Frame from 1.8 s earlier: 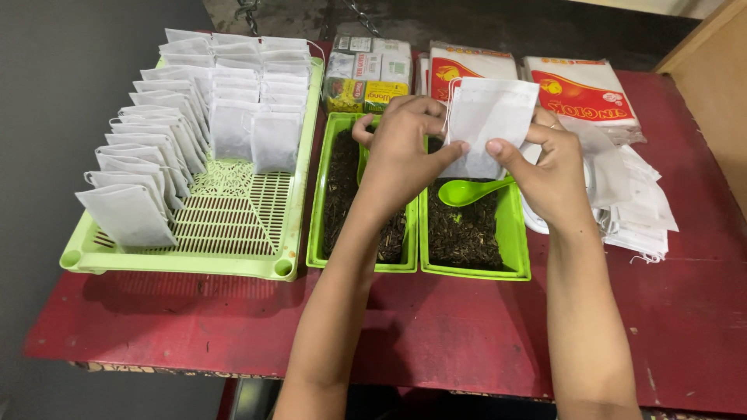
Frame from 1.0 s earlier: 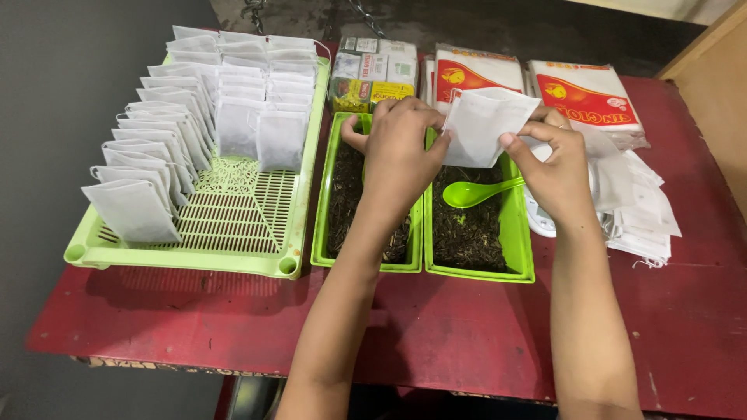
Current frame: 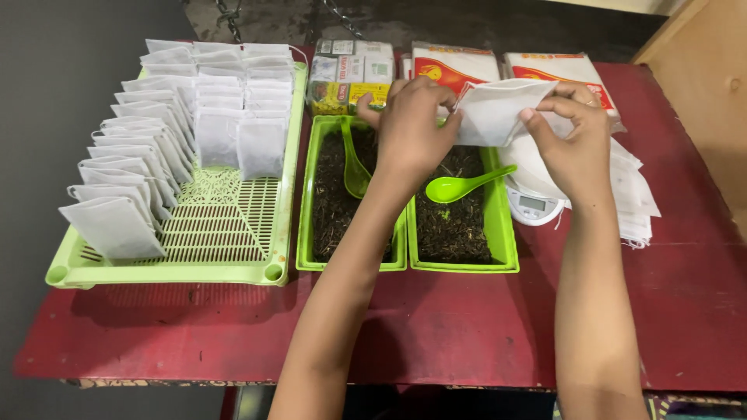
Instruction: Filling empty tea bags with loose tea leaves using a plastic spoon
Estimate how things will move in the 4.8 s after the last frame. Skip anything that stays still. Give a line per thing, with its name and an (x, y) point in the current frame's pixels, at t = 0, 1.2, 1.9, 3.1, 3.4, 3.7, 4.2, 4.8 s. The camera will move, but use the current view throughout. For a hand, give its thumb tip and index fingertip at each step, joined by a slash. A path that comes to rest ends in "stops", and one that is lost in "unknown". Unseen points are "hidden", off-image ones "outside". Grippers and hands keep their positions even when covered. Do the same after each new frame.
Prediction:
white tea bag: (500, 112) (573, 116) (562, 124) (556, 124) (559, 125) (561, 132) (550, 111) (356, 86)
left hand: (459, 114)/(457, 116) (547, 117)/(545, 122) (539, 121)/(534, 117) (536, 116)/(532, 106) (543, 122)/(539, 109) (538, 128)/(534, 123) (517, 109)/(513, 106) (326, 91)/(324, 86)
right hand: (525, 112)/(531, 110) (588, 133)/(591, 130) (580, 135)/(585, 132) (585, 140)/(588, 125) (582, 137)/(587, 128) (589, 142)/(594, 140) (582, 117)/(589, 116) (379, 82)/(384, 80)

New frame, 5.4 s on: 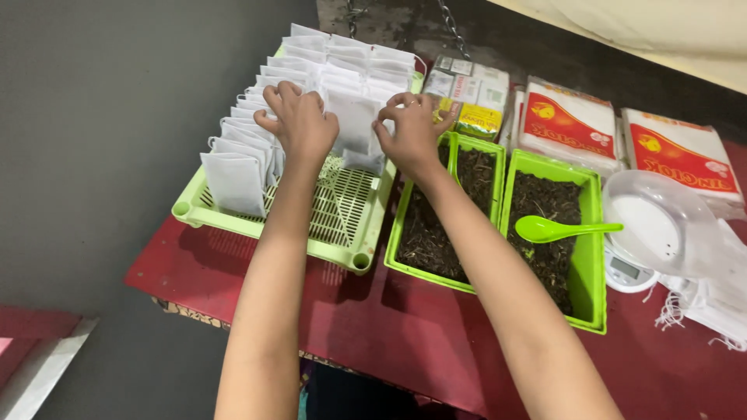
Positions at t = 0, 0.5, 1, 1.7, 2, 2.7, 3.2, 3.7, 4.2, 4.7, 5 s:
white tea bag: (353, 121) (326, 127) (335, 132) (326, 131) stops
white tea bag: hidden hidden hidden hidden hidden hidden hidden (745, 264) outside outside outside
left hand: (325, 119)/(320, 116) (295, 125)/(294, 120) (302, 113)/(300, 91) (389, 112)/(371, 91) (441, 119)/(438, 117) (648, 182)/(647, 174) (730, 229)/(734, 215) (733, 264)/(731, 258) (729, 265)/(732, 260) outside/(737, 200) (744, 162)/(712, 173)
right hand: (376, 127)/(379, 126) (351, 136)/(351, 137) (359, 135)/(359, 127) (396, 132)/(391, 130) (466, 130)/(465, 124) (692, 177)/(692, 169) outside (741, 274)/(741, 267) outside outside outside

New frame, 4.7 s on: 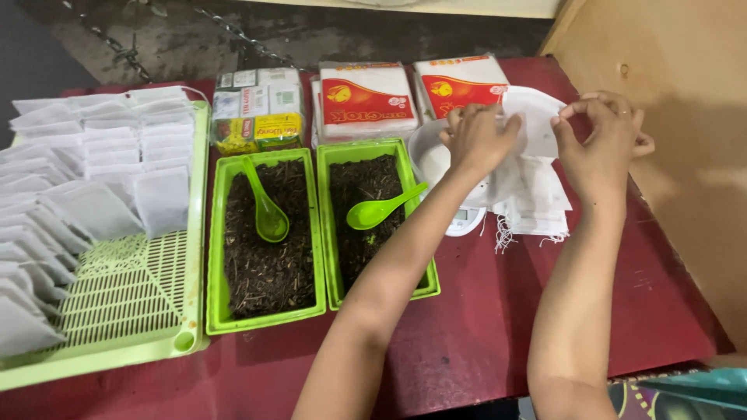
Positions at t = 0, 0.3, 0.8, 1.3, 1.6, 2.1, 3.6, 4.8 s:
white tea bag: (532, 121) (480, 120) (337, 140) (324, 162) (322, 168) (332, 178) (308, 191) (310, 187)
left hand: (519, 116)/(504, 115) (462, 93)/(455, 107) (311, 120)/(314, 122) (306, 146)/(305, 142) (305, 155)/(308, 151) (308, 175)/(285, 161) (301, 174)/(302, 182) (284, 187)/(290, 175)
right hand: (555, 122)/(558, 120) (508, 117)/(512, 114) (368, 134)/(371, 129) (330, 146)/(327, 126) (332, 148)/(331, 147) (322, 165)/(339, 167) (323, 176)/(314, 174) (325, 164)/(324, 158)

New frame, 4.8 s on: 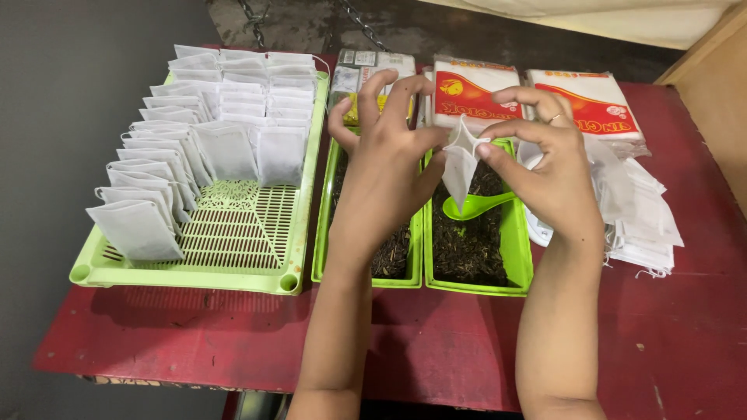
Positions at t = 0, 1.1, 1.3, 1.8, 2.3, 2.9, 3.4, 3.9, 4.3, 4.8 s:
white tea bag: (461, 163) (460, 166) (463, 168) (456, 172) (461, 170) (471, 148) (446, 159) (434, 159) (435, 164) (440, 166)
left hand: (438, 158)/(449, 148) (478, 170)/(464, 150) (479, 178)/(468, 147) (465, 155)/(465, 160) (484, 188)/(478, 146) (469, 212)/(458, 141) (436, 190)/(422, 162) (416, 180)/(411, 165) (418, 179)/(411, 168) (415, 182)/(414, 170)
right hand: (479, 145)/(480, 139) (491, 146)/(492, 141) (495, 142)/(492, 141) (477, 156)/(475, 137) (488, 138)/(489, 133) (511, 125)/(514, 118) (498, 158)/(498, 124) (520, 194)/(521, 182) (524, 202)/(522, 197) (492, 190)/(492, 187)

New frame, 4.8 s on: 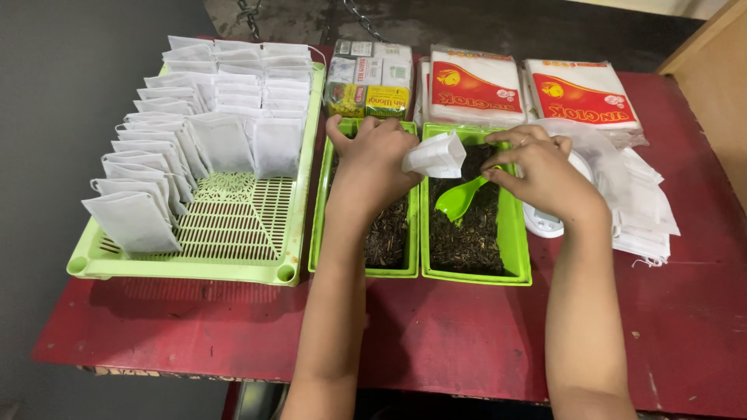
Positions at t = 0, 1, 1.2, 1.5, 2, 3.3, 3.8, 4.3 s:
white tea bag: (435, 156) (437, 160) (437, 161) (437, 162) (436, 163) (437, 166) (434, 170) (425, 170)
bright green plastic spoon: (467, 194) (474, 200) (470, 192) (476, 157) (473, 153) (468, 177) (474, 178) (498, 169)
left hand: (411, 173)/(410, 160) (411, 175)/(416, 162) (412, 176)/(415, 163) (414, 176)/(414, 163) (410, 178)/(414, 166) (410, 183)/(415, 171) (410, 185)/(415, 173) (395, 191)/(399, 193)
right hand: (488, 180)/(488, 177) (502, 193)/(507, 180) (495, 182)/(499, 172) (495, 159)/(497, 155) (482, 161)/(482, 156) (493, 173)/(490, 169) (498, 171)/(496, 165) (541, 144)/(541, 137)

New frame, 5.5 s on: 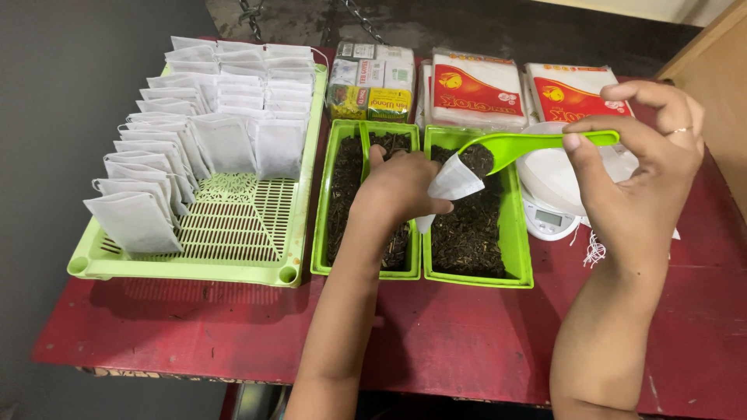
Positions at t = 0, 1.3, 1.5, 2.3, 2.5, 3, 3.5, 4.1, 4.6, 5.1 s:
white tea bag: (449, 184) (443, 166) (445, 164) (468, 155) (474, 149) (483, 151) (492, 130) (516, 126) (522, 124) (504, 123)
bright green plastic spoon: (514, 146) (468, 180) (480, 193) stops
left hand: (448, 209)/(429, 191) (432, 184)/(430, 171) (433, 184)/(430, 173) (460, 202)/(446, 157) (454, 206)/(447, 143) (459, 176)/(453, 162) (482, 176)/(455, 165) (472, 173)/(462, 175) (479, 178)/(467, 183) (481, 169)/(460, 171)
right hand: (571, 127)/(573, 127) (486, 164)/(491, 159) (506, 182)/(516, 177) (489, 152)/(497, 152) (511, 143)/(517, 143) (497, 173)/(502, 141) (489, 173)/(490, 153) (489, 165)/(496, 158) (488, 173)/(495, 157) (483, 174)/(480, 173)

